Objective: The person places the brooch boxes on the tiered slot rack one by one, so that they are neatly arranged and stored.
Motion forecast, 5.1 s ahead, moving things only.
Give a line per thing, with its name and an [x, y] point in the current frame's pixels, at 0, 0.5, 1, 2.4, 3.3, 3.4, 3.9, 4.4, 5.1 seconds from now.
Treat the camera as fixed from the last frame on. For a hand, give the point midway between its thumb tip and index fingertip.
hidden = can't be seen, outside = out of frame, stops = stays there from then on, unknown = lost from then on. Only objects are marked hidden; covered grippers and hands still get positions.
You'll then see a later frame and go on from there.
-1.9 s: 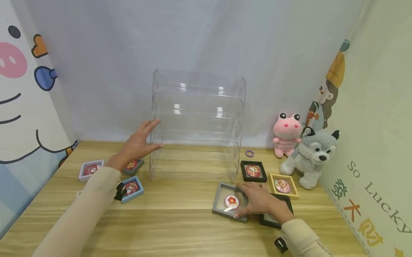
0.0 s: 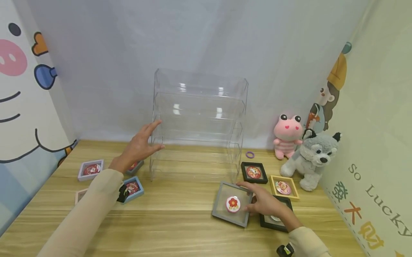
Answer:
gray brooch box with red flower badge: [232, 204] [233, 195] [233, 154] [221, 91] [220, 102] stops
right hand: [235, 192] [237, 182] [238, 143] [228, 82] [227, 93] [227, 93] [227, 95] [231, 92] [250, 126]

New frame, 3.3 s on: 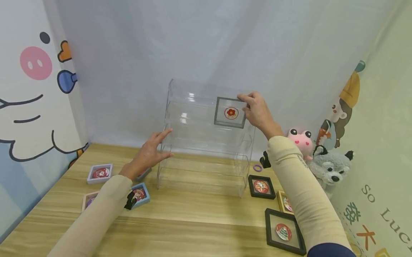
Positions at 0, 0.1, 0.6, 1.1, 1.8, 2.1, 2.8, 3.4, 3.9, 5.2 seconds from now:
right hand: [237, 103] [237, 104] [237, 105] [242, 103] [260, 137] [265, 160] [275, 196] [281, 213] [279, 215] [276, 218]

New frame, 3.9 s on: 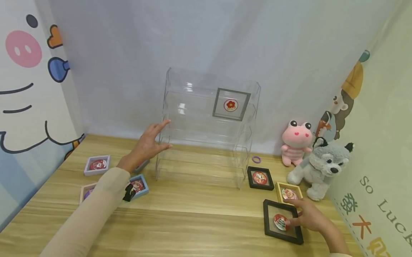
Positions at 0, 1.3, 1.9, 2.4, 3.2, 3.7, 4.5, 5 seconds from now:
large black brooch box with Christmas tree badge: [282, 222] [276, 222] [273, 223] [272, 220] [269, 226] [264, 221] [255, 185] [242, 151]
right hand: [277, 207] [274, 209] [275, 211] [275, 209] [269, 210] [265, 207] [259, 175] [248, 144]

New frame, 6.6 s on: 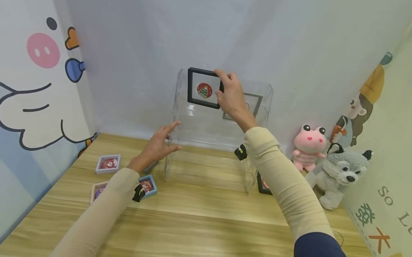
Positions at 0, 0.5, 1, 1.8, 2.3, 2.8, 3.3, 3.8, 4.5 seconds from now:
large black brooch box with Christmas tree badge: [205, 89] [198, 94] [199, 99] stops
small black brooch box with red-orange badge: [265, 183] [265, 183] [265, 183] [265, 183] [265, 183] [265, 183] [265, 183] [265, 183] [274, 185]
right hand: [212, 83] [205, 88] [206, 92] [210, 91] [220, 91] [257, 113] [268, 152] [266, 172] [266, 179]

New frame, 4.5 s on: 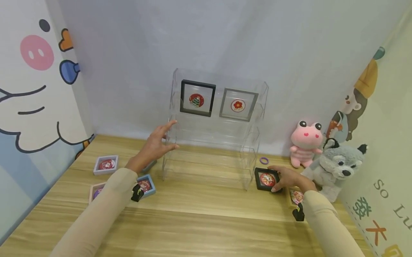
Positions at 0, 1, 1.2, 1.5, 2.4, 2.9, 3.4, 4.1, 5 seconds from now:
small black brooch box with red-orange badge: [267, 179] [266, 175] [266, 174] [266, 174] [270, 175] [279, 166] [280, 154] [255, 131] [232, 119]
right hand: [263, 176] [262, 173] [263, 172] [263, 171] [270, 168] [280, 159] [283, 148] [259, 127] [234, 115]

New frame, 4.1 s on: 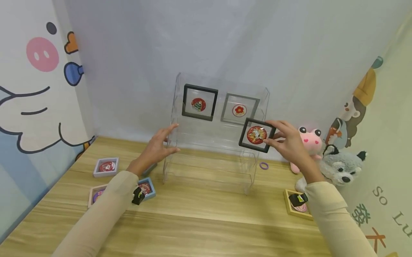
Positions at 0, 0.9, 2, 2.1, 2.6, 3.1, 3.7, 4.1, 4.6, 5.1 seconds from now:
small black brooch box with red-orange badge: [257, 135] [234, 123] [233, 132] [234, 133] stops
right hand: [260, 131] [236, 119] [235, 126] [236, 127] [238, 127] [248, 125] [278, 153] [288, 183] [291, 195] [290, 198]

